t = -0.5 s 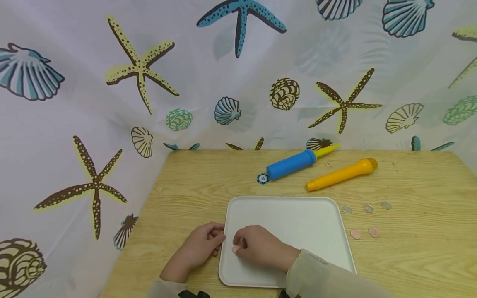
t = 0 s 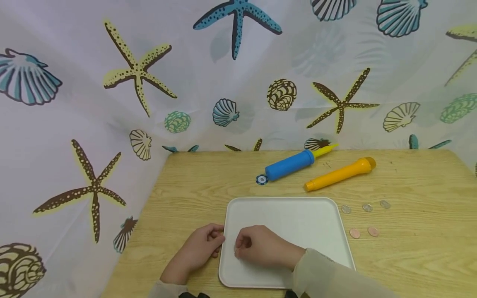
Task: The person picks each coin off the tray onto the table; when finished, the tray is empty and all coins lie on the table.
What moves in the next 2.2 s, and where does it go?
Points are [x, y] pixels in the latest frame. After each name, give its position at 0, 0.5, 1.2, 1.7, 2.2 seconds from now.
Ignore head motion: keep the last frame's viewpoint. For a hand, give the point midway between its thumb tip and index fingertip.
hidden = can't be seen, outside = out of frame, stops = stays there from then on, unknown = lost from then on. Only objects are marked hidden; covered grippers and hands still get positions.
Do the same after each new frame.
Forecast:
copper coin: [237, 252] [256, 252] [306, 234] [360, 224] [385, 226]
right hand: [225, 241] [243, 239] [290, 223] [333, 214] [358, 214]

